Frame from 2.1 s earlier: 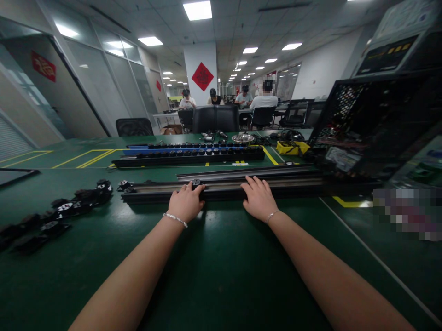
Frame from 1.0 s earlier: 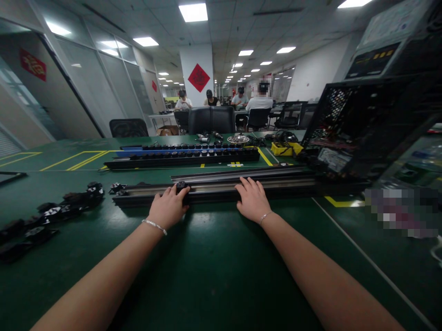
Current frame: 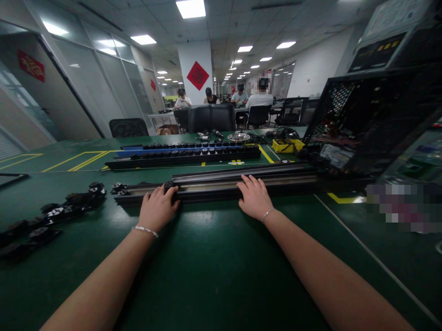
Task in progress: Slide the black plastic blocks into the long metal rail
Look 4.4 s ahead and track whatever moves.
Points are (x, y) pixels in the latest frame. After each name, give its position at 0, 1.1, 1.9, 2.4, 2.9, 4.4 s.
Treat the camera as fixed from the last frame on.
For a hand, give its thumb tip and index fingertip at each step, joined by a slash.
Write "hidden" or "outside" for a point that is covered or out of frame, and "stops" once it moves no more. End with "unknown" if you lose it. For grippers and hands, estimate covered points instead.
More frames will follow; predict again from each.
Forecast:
black plastic block: (168, 187) (154, 187) (142, 187) (134, 188) (124, 190) (99, 201)
left hand: (177, 201)/(176, 188) (164, 201)/(163, 188) (153, 200)/(150, 189) (141, 202)/(143, 189) (135, 201)/(135, 190) (113, 210)/(109, 196)

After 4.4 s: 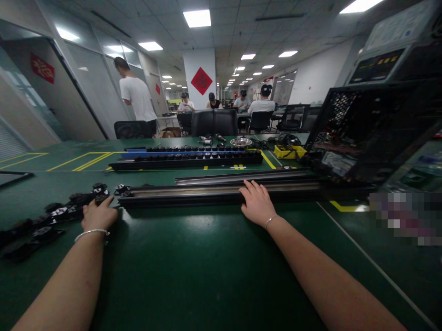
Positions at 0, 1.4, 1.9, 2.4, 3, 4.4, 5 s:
black plastic block: hidden hidden hidden (321, 182) (310, 181) hidden (274, 185)
left hand: (116, 211)/(113, 196) (228, 195)/(226, 189) stops

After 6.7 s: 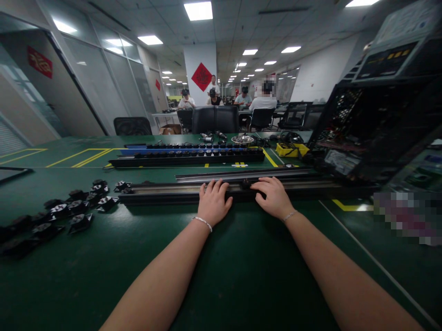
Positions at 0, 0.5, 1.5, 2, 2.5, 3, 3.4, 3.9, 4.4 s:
black plastic block: (246, 184) (238, 184) (232, 184) (230, 185) (226, 184) (221, 184) (218, 184) (213, 184) (203, 185)
left hand: (231, 197)/(229, 185) (232, 204)/(239, 190) (229, 205)/(240, 187) (230, 204)/(238, 187) (229, 201)/(233, 186) (225, 200)/(227, 188) (221, 200)/(225, 187) (218, 198)/(221, 185) (206, 199)/(211, 185)
right hand: (257, 193)/(250, 189) (250, 196)/(243, 189) (245, 200)/(238, 181) (251, 199)/(246, 181) (247, 198)/(245, 182) (245, 194)/(245, 186) (246, 193)/(246, 188) stops

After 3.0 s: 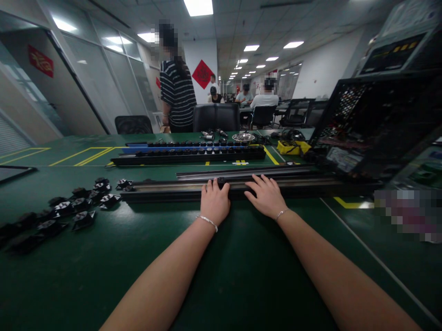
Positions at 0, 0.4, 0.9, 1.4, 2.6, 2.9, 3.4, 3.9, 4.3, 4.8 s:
black plastic block: (222, 182) (219, 182) (214, 182) (204, 182) (184, 183) (181, 183) (171, 184) (162, 184) (156, 184) (145, 185)
left hand: (226, 197)/(228, 185) (222, 197)/(226, 184) (219, 196)/(222, 183) (207, 196)/(212, 183) (186, 197)/(193, 183) (185, 196)/(190, 183) (180, 193)/(181, 184) (170, 189)/(170, 184) (163, 188)/(164, 184) (151, 187)/(153, 185)

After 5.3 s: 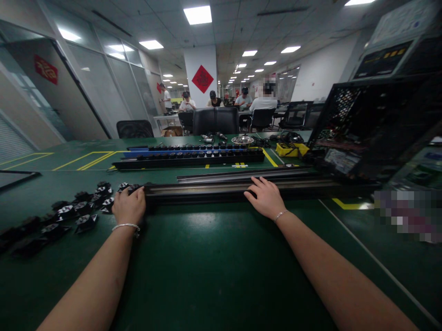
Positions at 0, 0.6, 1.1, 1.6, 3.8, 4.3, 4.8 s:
black plastic block: (135, 188) (125, 191) (117, 195) (108, 198) (114, 203) stops
left hand: (141, 189)/(143, 188) (135, 189)/(134, 187) unknown
right hand: (245, 193)/(248, 192) (245, 193)/(248, 192) (245, 193)/(248, 192) (246, 193)/(248, 192) (325, 180)/(357, 174) unknown

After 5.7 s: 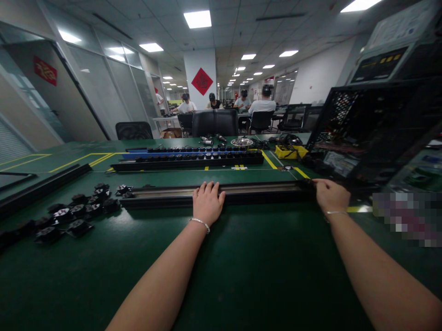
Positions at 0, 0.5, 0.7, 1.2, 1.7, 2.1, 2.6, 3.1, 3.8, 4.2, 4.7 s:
black plastic block: (307, 185) (296, 185) (292, 185) (284, 185) (277, 185) (269, 185) (262, 186) (256, 186) (245, 187) (241, 187) (238, 187)
left hand: (224, 193)/(219, 184) (224, 192)/(219, 184) (224, 192)/(219, 183) (224, 192)/(219, 184) (224, 192)/(219, 184) (223, 192)/(219, 184) (224, 192)/(219, 184) (224, 192)/(220, 184) (224, 192)/(220, 184) (224, 193)/(222, 183) (236, 208)/(239, 195)
right hand: (320, 182)/(314, 181) (309, 182)/(301, 182) (306, 181)/(297, 183) (296, 181)/(288, 184) (288, 181)/(282, 184) (278, 183)/(273, 185) (271, 186)/(267, 184) (267, 189)/(260, 184) (258, 197)/(249, 184) (255, 202)/(246, 185) (253, 204)/(243, 185)

